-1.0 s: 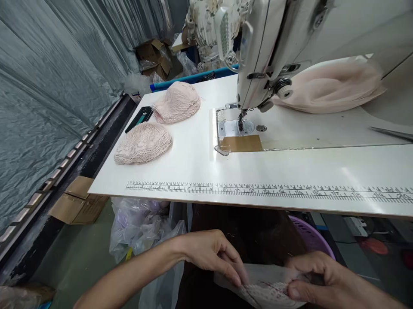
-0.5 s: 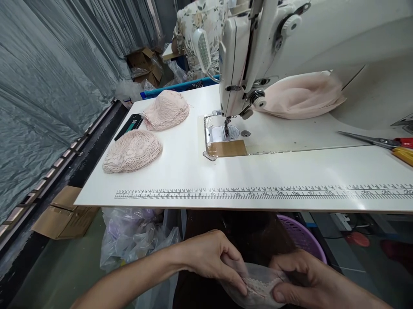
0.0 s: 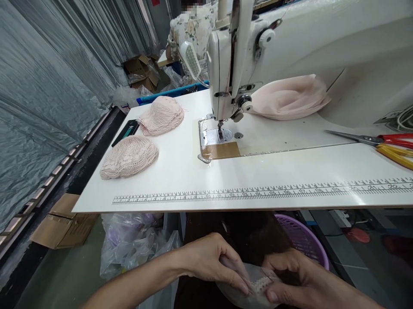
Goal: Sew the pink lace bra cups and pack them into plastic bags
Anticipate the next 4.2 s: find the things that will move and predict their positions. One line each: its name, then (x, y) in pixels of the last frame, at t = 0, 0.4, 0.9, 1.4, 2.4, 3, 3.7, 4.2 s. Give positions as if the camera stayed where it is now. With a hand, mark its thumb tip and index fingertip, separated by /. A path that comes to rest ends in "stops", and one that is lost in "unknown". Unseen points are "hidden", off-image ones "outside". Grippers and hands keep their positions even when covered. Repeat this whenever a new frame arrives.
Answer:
pink lace cup with mesh lining: (255, 286) (249, 283) (241, 271) (168, 206) (159, 115) (156, 119) stops
pink lace cup piece: (130, 155) (130, 155) (130, 155) (130, 155) (130, 155) (130, 155) (122, 165) (122, 164)
left hand: (258, 298)/(255, 288) (251, 294)/(247, 284) (236, 288)/(234, 273) unknown
right hand: (260, 294)/(271, 297) (260, 282)/(266, 289) (247, 271)/(259, 281) (146, 186)/(170, 198) (166, 102)/(169, 100) (149, 156)/(146, 154) (140, 155)/(145, 162) (135, 151)/(138, 155)

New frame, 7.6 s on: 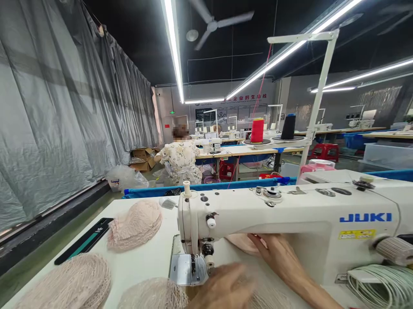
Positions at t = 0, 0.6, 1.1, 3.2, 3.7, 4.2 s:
sheer pink mesh lining piece: (248, 242) outside hidden (148, 301) stops
sheer pink mesh lining piece: hidden hidden (261, 294) (243, 241) (256, 242) outside
right hand: (247, 234)/(249, 234) (344, 272)/(335, 280) outside (254, 243)/(253, 249) (269, 248)/(269, 246) outside

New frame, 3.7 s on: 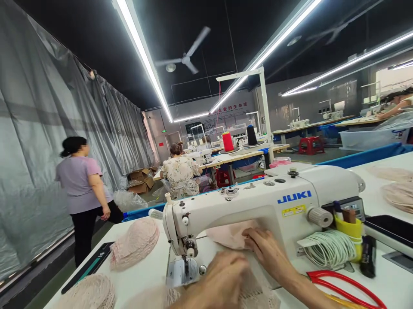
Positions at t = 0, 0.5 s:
sheer pink mesh lining piece: (232, 236) outside
right hand: (240, 238)/(242, 238) (288, 259)/(285, 265)

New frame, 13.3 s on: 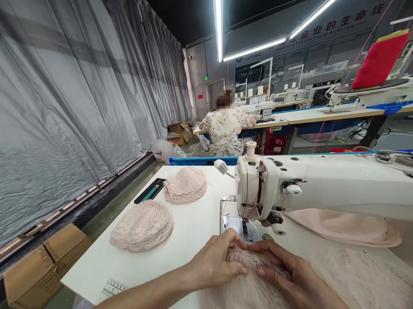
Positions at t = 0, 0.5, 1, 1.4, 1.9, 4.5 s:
pink lace cup piece: (244, 282) (248, 283) (243, 278) (236, 273) (242, 257) (232, 230)
sheer pink mesh lining piece: (236, 284) (239, 286) (235, 282) (230, 277) (240, 260) (224, 223)
left hand: (247, 273)/(245, 250) (252, 269)/(255, 237) (241, 249)/(245, 250) (237, 243)/(245, 238) (238, 247)/(239, 245) (253, 259)/(248, 245)
right hand: (255, 263)/(245, 251) (256, 257)/(259, 264) (256, 251)/(260, 262) (256, 268)/(255, 271) (260, 253)/(250, 248) (257, 266)/(252, 241)

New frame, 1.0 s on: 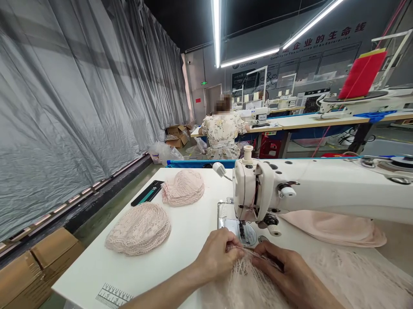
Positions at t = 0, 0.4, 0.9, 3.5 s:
pink lace cup piece: (240, 280) (233, 275) (239, 258) (229, 232)
sheer pink mesh lining piece: (232, 284) (227, 279) (237, 262) (222, 225)
left hand: (238, 251)/(242, 252) (234, 244)/(241, 239) (235, 248)/(236, 247) (249, 260)/(245, 246)
right hand: (253, 252)/(256, 264) (253, 269)/(252, 272) (257, 254)/(247, 250) (253, 268)/(249, 243)

